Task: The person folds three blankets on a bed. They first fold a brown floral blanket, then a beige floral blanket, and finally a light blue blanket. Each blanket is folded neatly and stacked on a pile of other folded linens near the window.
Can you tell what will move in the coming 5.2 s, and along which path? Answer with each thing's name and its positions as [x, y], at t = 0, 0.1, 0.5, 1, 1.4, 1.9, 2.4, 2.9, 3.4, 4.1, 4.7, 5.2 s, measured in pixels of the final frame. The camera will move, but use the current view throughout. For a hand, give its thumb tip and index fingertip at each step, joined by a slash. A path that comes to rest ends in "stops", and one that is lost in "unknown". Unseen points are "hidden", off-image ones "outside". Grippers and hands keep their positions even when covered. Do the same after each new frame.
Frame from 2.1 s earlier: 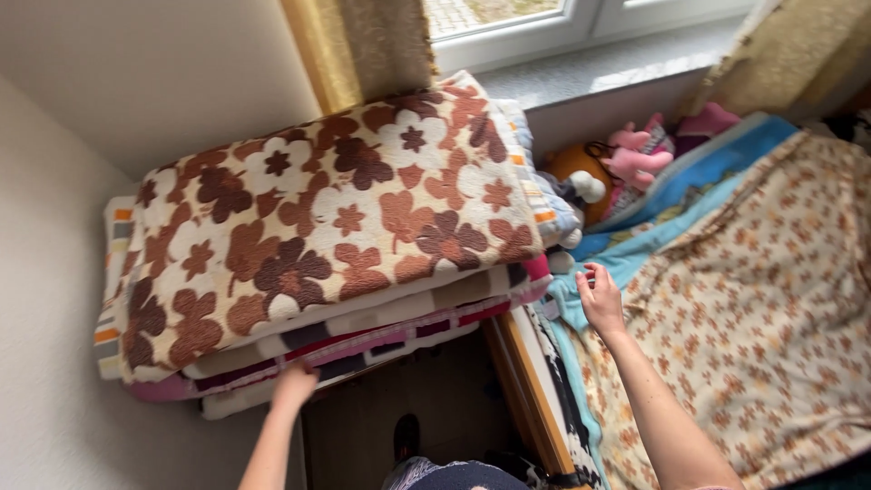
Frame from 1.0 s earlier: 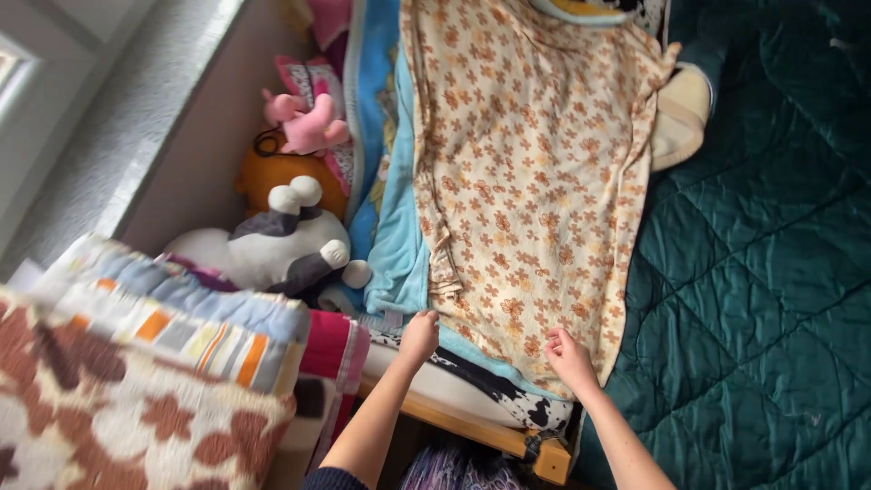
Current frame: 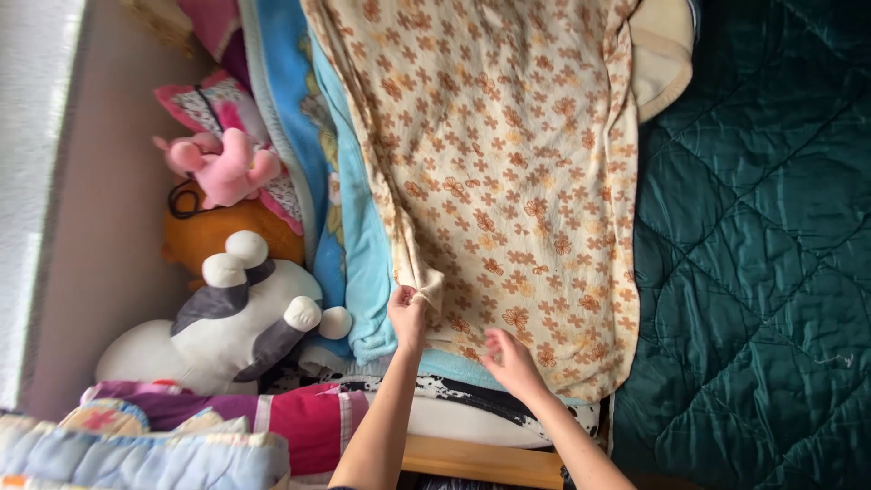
beige floral blanket: [497, 170] [495, 169] [508, 189] [516, 205] [516, 225] [510, 265] [466, 222] [472, 189] [502, 158] [511, 165] [476, 204] [466, 98]
left hand: [421, 302]/[421, 299] [422, 307]/[421, 302] [433, 357]/[438, 354] [393, 336]/[403, 340] [384, 329]/[365, 303] [301, 363]/[294, 332] outside outside [498, 310]/[502, 296] [419, 350]/[408, 308] [211, 335]/[217, 330] [103, 129]/[111, 123]
right hand: [481, 358]/[483, 336] [445, 343]/[453, 323] [417, 314]/[423, 311] [401, 338]/[407, 316] [388, 362]/[375, 332] [332, 383]/[341, 327] [519, 299]/[520, 284] [587, 309]/[596, 288] [532, 334]/[518, 305] [689, 307]/[676, 285] [719, 373]/[712, 369] outside

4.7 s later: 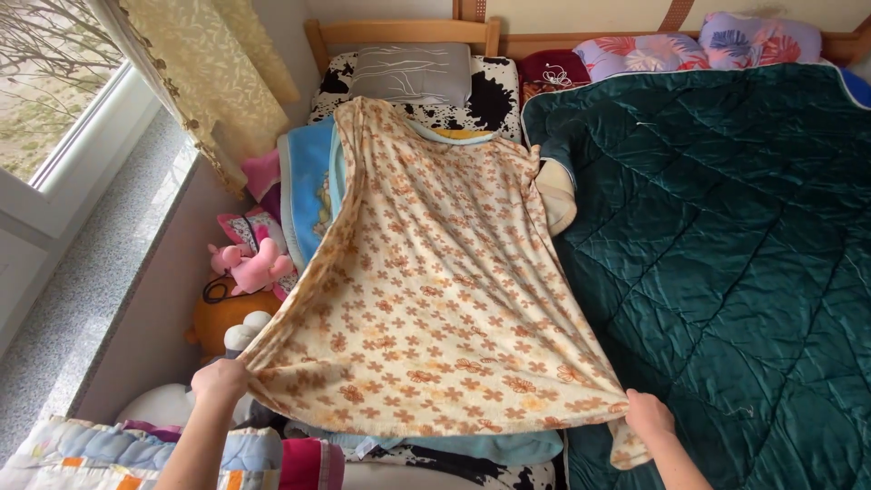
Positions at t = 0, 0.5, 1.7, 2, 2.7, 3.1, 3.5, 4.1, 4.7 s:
beige floral blanket: [435, 279] [423, 213] [516, 293] [469, 386] [461, 363] [438, 335] [443, 317] [465, 311] [474, 305]
left hand: [236, 379]/[238, 380] [224, 224]/[228, 221] unknown
right hand: [631, 407]/[628, 407] [682, 242]/[672, 227] outside outside [686, 326]/[679, 314] [585, 288]/[582, 282] [573, 261]/[577, 259] [525, 268]/[531, 263] [550, 267]/[548, 271]

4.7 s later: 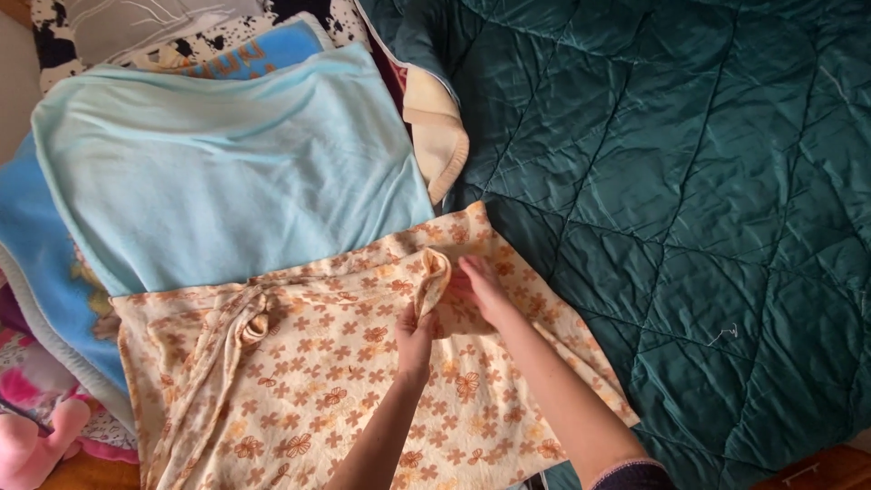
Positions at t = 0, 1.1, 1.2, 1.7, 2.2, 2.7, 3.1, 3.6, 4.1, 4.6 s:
beige floral blanket: [367, 374] [357, 364] [362, 367] [337, 419] outside outside outside outside outside outside
left hand: [436, 307]/[431, 304] [437, 303]/[430, 303] [442, 306]/[432, 302] [423, 342]/[414, 334] [391, 404]/[387, 389] outside outside/[308, 464] outside outside outside
right hand: [459, 258]/[460, 258] [488, 291]/[485, 270] [489, 294]/[486, 267] [460, 359]/[444, 307] [432, 476]/[409, 443] outside outside outside unknown

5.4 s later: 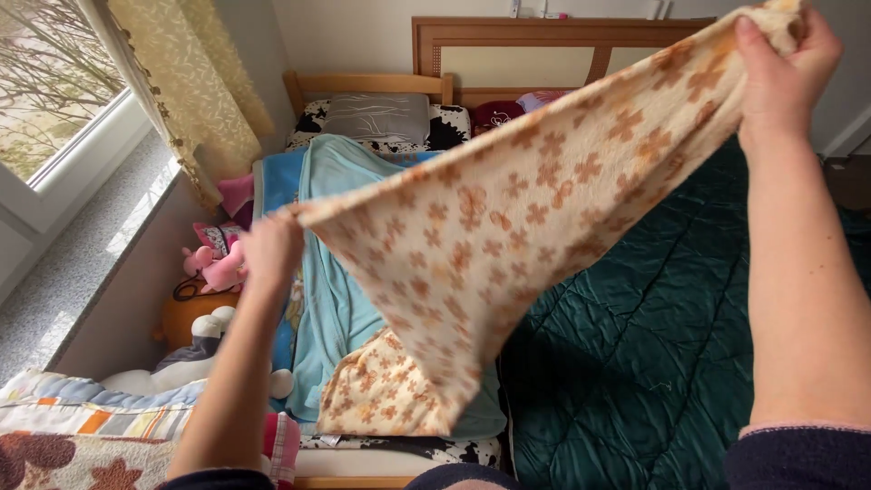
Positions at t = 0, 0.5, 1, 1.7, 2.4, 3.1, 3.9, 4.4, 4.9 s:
beige floral blanket: [470, 238] [435, 161] [441, 153] [433, 288] [428, 301] [427, 309] [431, 300] [417, 118] [422, 59]
left hand: [284, 220]/[293, 217] outside outside [310, 232]/[304, 227] [315, 264]/[318, 258] [313, 291]/[307, 284] [335, 265]/[326, 266] [286, 16]/outside outside

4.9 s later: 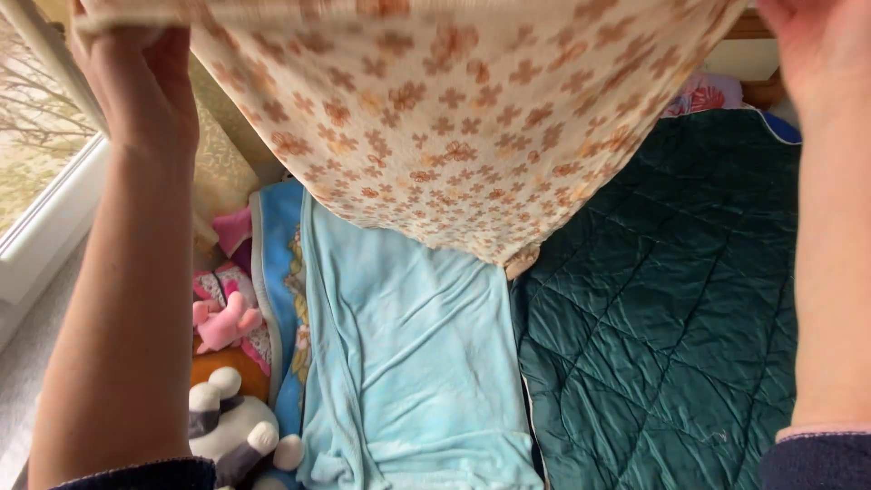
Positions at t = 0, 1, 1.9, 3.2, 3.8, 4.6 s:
beige floral blanket: [456, 122] [483, 425] [452, 369] [455, 361] [453, 369] [466, 430]
left hand: [158, 44]/outside [318, 483]/[319, 463] [344, 385]/[343, 381] outside/[387, 461] [359, 485]/[362, 481] outside
right hand: outside [671, 451]/[662, 436] [572, 369]/[584, 368] [559, 471]/[541, 443] [569, 469]/[571, 471] outside/[605, 489]

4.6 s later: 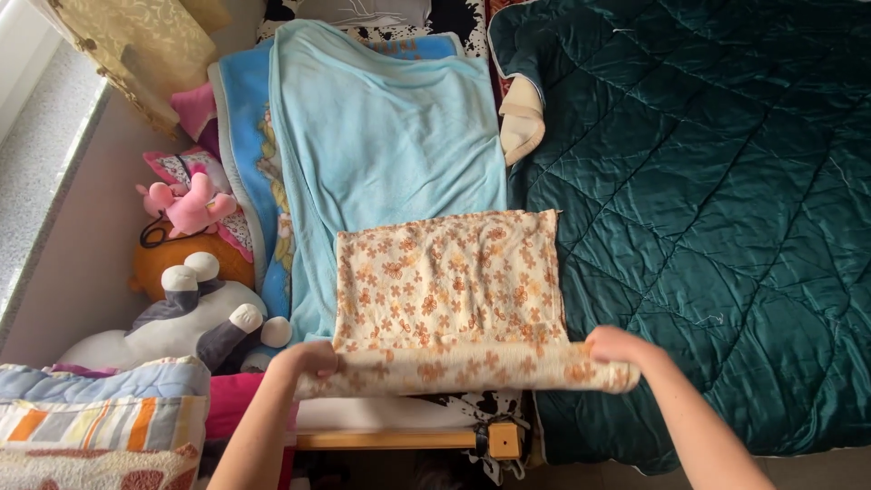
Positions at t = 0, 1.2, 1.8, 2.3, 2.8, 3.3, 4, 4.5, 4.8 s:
beige floral blanket: [452, 306] [449, 263] [449, 268] [449, 268] [446, 272] [445, 259] [394, 273] [360, 279] [339, 274]
left hand: [318, 375]/[324, 376] [351, 242]/[342, 230] [441, 267]/[442, 247] [383, 260]/[374, 246] [360, 271]/[349, 273] [378, 256]/[370, 261] [296, 299]/[289, 293] [245, 309]/[239, 300] [207, 307]/[197, 294]
right hand: [601, 363]/[590, 360] [535, 223]/[549, 211] [439, 253]/[441, 239] [508, 243]/[521, 233] [526, 256]/[548, 264] [513, 253]/[532, 241] [468, 227]/[471, 201] [444, 221]/[438, 181] [432, 213]/[427, 172]

